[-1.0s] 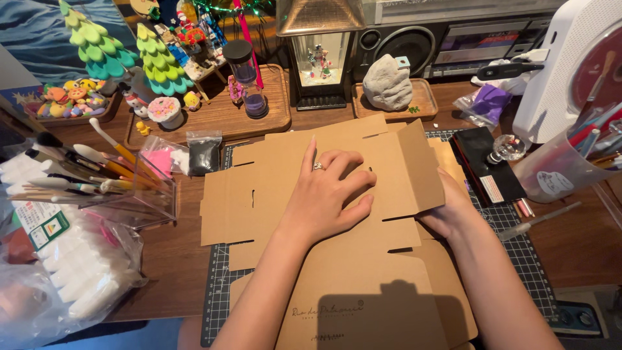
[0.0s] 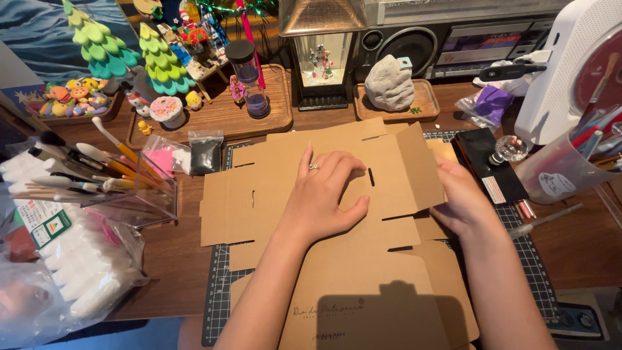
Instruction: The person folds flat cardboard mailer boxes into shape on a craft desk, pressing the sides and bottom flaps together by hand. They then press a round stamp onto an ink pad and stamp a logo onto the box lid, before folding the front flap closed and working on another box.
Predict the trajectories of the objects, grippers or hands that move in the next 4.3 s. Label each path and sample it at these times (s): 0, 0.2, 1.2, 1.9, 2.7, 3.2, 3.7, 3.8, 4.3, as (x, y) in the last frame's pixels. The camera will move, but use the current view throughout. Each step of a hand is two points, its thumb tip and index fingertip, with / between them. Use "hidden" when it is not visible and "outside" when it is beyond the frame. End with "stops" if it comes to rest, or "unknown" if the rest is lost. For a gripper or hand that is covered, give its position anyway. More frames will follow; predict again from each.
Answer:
flat brown cardboard mailer box blank: (332, 237) (329, 240) (331, 242) (362, 234) stops
left hand: (363, 199)/(358, 174) (358, 199)/(353, 175) (367, 204)/(359, 181) (363, 163)/(366, 150) (338, 148)/(342, 149) (342, 150)/(346, 149) (346, 153)/(348, 152) (347, 155)/(349, 153) (350, 162)/(350, 158)
right hand: (422, 166)/(406, 160) (441, 153)/(427, 151) (472, 147)/(466, 151) (411, 113)/(408, 123) (383, 142)/(369, 124) (373, 146)/(379, 126) (365, 156)/(369, 140) (364, 157)/(369, 143) (361, 157)/(364, 144)

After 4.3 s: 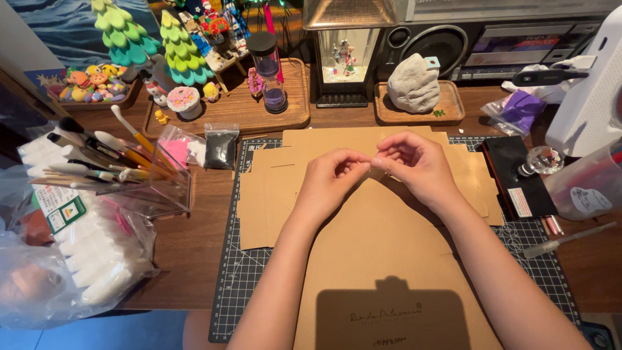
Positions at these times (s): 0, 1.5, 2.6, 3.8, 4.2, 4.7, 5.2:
left hand: (366, 167)/(366, 162) (359, 158)/(358, 160) (361, 158)/(363, 159) (361, 156)/(361, 157) (361, 156)/(363, 157) (360, 155)/(359, 157) (363, 162)/(358, 163)
right hand: (378, 162)/(381, 148) (377, 165)/(377, 163) (375, 167)/(374, 169) (386, 159)/(373, 161) (386, 156)/(374, 160) (384, 157)/(376, 159) (378, 165)/(381, 166)

